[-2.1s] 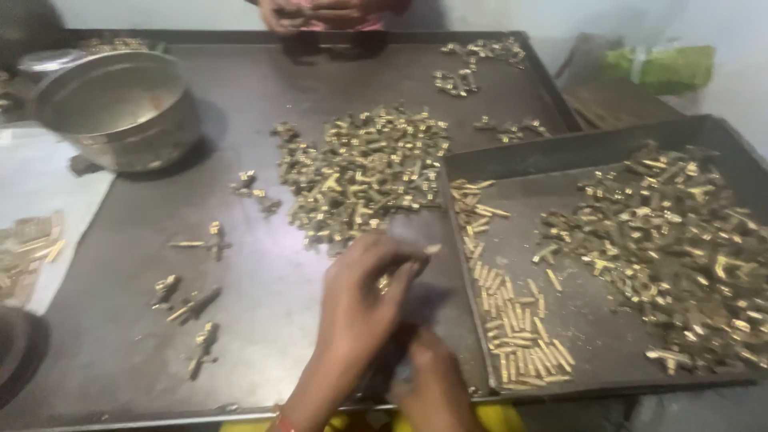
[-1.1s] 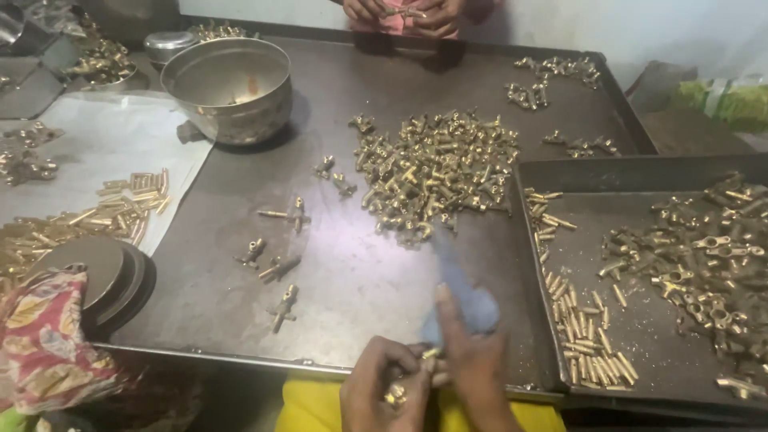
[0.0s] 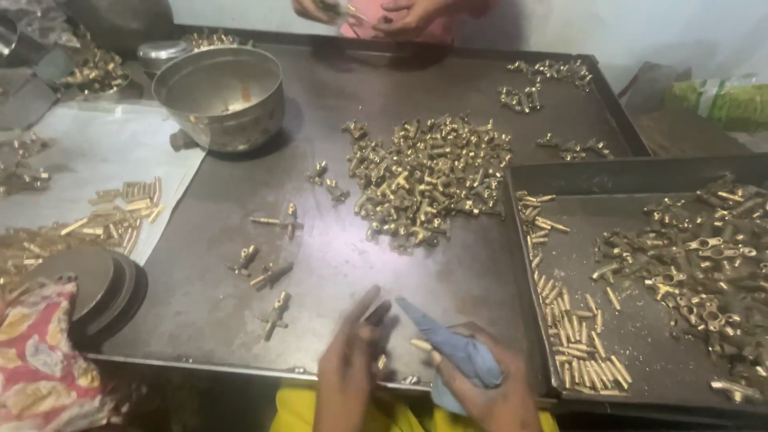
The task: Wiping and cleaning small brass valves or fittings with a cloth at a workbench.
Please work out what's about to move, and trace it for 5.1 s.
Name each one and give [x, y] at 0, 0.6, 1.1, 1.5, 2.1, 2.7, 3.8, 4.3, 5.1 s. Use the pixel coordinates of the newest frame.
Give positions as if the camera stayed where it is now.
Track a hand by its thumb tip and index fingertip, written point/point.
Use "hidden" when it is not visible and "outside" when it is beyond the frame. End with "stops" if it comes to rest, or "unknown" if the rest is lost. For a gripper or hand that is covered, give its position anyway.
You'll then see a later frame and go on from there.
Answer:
blue pointed cloth: [462, 354] [433, 369] [463, 335] [446, 335] [398, 311] [463, 344] hidden [432, 387] hidden
brass valve body: [379, 362] [401, 381] [372, 228] hidden hidden hidden hidden hidden hidden
brass valve body: hidden hidden hidden hidden hidden [485, 269] [396, 334] [389, 339] hidden
left hand: [378, 336]/[386, 305] [377, 321]/[402, 307] [375, 234]/[373, 217] [384, 183]/[386, 172] [606, 268]/[605, 261] [478, 274]/[497, 260] [402, 293]/[426, 285] [385, 303]/[406, 274] [574, 259]/[575, 259]
right hand: [433, 357]/[438, 332] [406, 389]/[414, 349] [441, 336]/[456, 314] [428, 344]/[445, 318] [447, 372]/[451, 329] [445, 346]/[454, 315] unknown

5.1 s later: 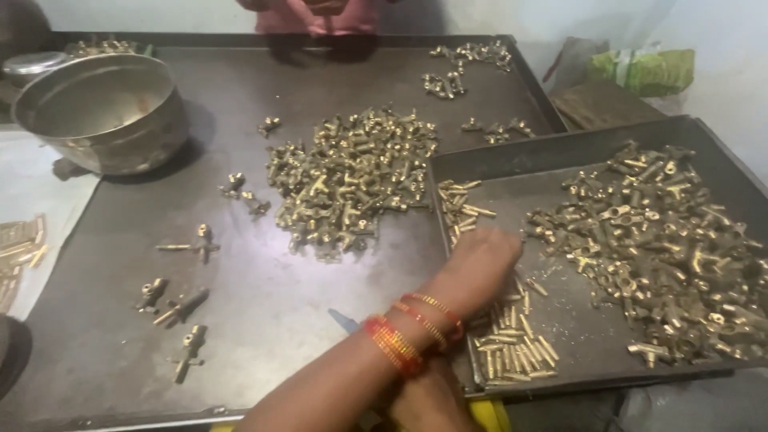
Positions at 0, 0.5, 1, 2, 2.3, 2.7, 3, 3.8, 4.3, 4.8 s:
blue pointed cloth: hidden hidden [342, 317] [351, 351] [348, 396] [386, 380] outside [349, 410] [395, 349] [374, 365]
brass valve body: hidden hidden hidden outside [260, 426] [276, 427] [287, 427] [317, 429] [286, 313] [257, 205]
small brass pin: hidden hidden [426, 291] [319, 417] [300, 377] [347, 360] hidden hidden hidden hidden
left hand: [504, 259]/[506, 258] [510, 282]/[509, 275] [448, 290]/[454, 279] [311, 427]/outside [283, 397]/[284, 386] [292, 413]/[303, 379] [267, 373]/[278, 340] [291, 374]/[323, 350] [290, 324]/[287, 297] [261, 208]/[262, 186]

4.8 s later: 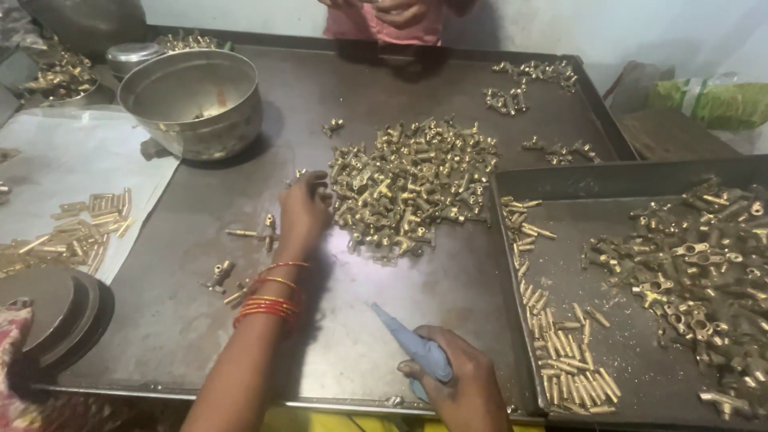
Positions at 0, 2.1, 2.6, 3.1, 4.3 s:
blue pointed cloth: [422, 352] hidden hidden hidden [439, 378]
brass valve body: hidden hidden hidden [524, 229] [346, 311]
left hand: [323, 195]/[325, 175] [603, 231]/[602, 226] [574, 268]/[578, 249] [523, 241]/[521, 212] [341, 314]/[344, 280]

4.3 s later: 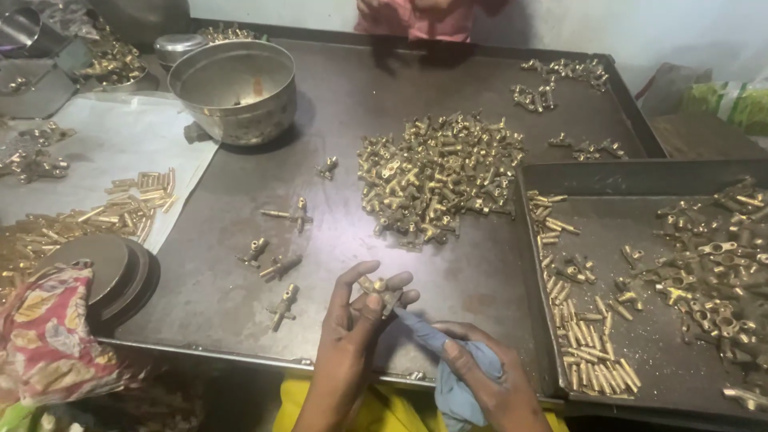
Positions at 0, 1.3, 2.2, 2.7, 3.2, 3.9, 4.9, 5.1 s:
blue pointed cloth: [464, 366] [417, 392] hidden hidden hidden [491, 312] [476, 357] [384, 394]
brass valve body: [380, 294] [382, 331] hidden hidden [482, 287] [388, 400] [380, 368] [379, 363]
small brass pin: hidden hidden hidden hidden [533, 280] [426, 355] [437, 323] hidden
left hand: [376, 296]/[378, 266] [381, 297]/[391, 287] [518, 302]/[555, 271] [616, 310]/[615, 305] [511, 285]/[520, 273] [408, 373]/[408, 373] [380, 336]/[394, 314] [347, 315]/[370, 295]
right hand: [447, 347]/[434, 333] [406, 377]/[402, 353] unknown

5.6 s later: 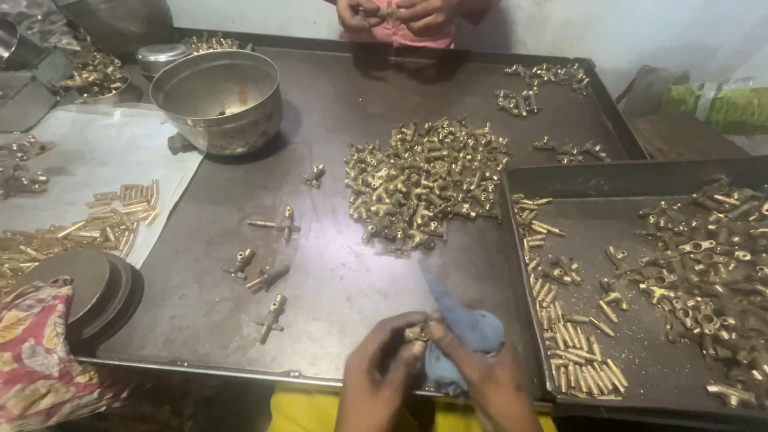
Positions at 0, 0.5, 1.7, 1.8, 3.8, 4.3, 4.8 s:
blue pointed cloth: [468, 332] [436, 339] [477, 349] [458, 350] hidden hidden [403, 313]
brass valve body: [416, 335] [382, 184] hidden hidden hidden hidden hidden
brass valve body: [553, 270] [553, 270] [383, 265] [397, 284] hidden hidden hidden
left hand: [413, 344]/[416, 315] [393, 183]/[389, 164] [385, 269]/[381, 232] [388, 287]/[388, 247] [502, 288]/[538, 248] [580, 305]/[580, 297] [553, 285]/[553, 269]
right hand: [431, 336]/[445, 326] [419, 353]/[436, 322] [461, 338]/[461, 311] [443, 345]/[438, 321] unknown

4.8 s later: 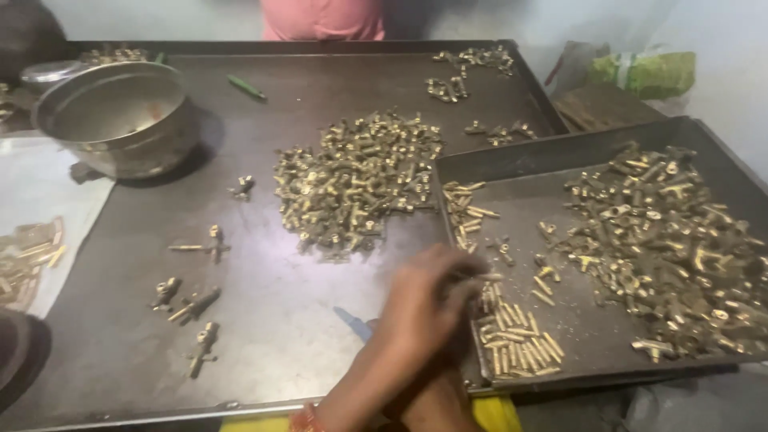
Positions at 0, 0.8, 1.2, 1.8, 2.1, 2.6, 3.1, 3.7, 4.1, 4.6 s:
blue pointed cloth: [354, 324] [371, 339] [349, 385] [327, 427] [361, 391] [401, 347] [345, 319] [393, 355] [395, 359] [350, 409]
brass valve body: hidden outside [325, 408] [312, 387] [326, 395] [335, 237] hidden hidden hidden hidden
small brass pin: [488, 277] [364, 334] [305, 362] hidden hidden hidden hidden hidden hidden hidden
brass valve body: [500, 250] [500, 250] [500, 250] [500, 250] [500, 250] [500, 250] [459, 244] [394, 234] [308, 297] [311, 348]
left hand: [477, 288]/[477, 270] [340, 411]/[337, 404] [315, 375]/[324, 378] [261, 347]/[291, 317] [296, 344]/[334, 318] [339, 235]/[329, 227] [502, 242]/[513, 231] [398, 245]/[389, 202] [304, 304]/[300, 268] [282, 301]/[323, 291]
right hand: [412, 428]/[411, 387] [345, 325]/[352, 317] [330, 395]/[326, 357] [326, 412]/[317, 392] [330, 411]/[336, 374] [381, 346]/[394, 323] [387, 371]/[391, 339] [377, 361]/[387, 324] [375, 353]/[374, 332] [343, 396]/[340, 358]

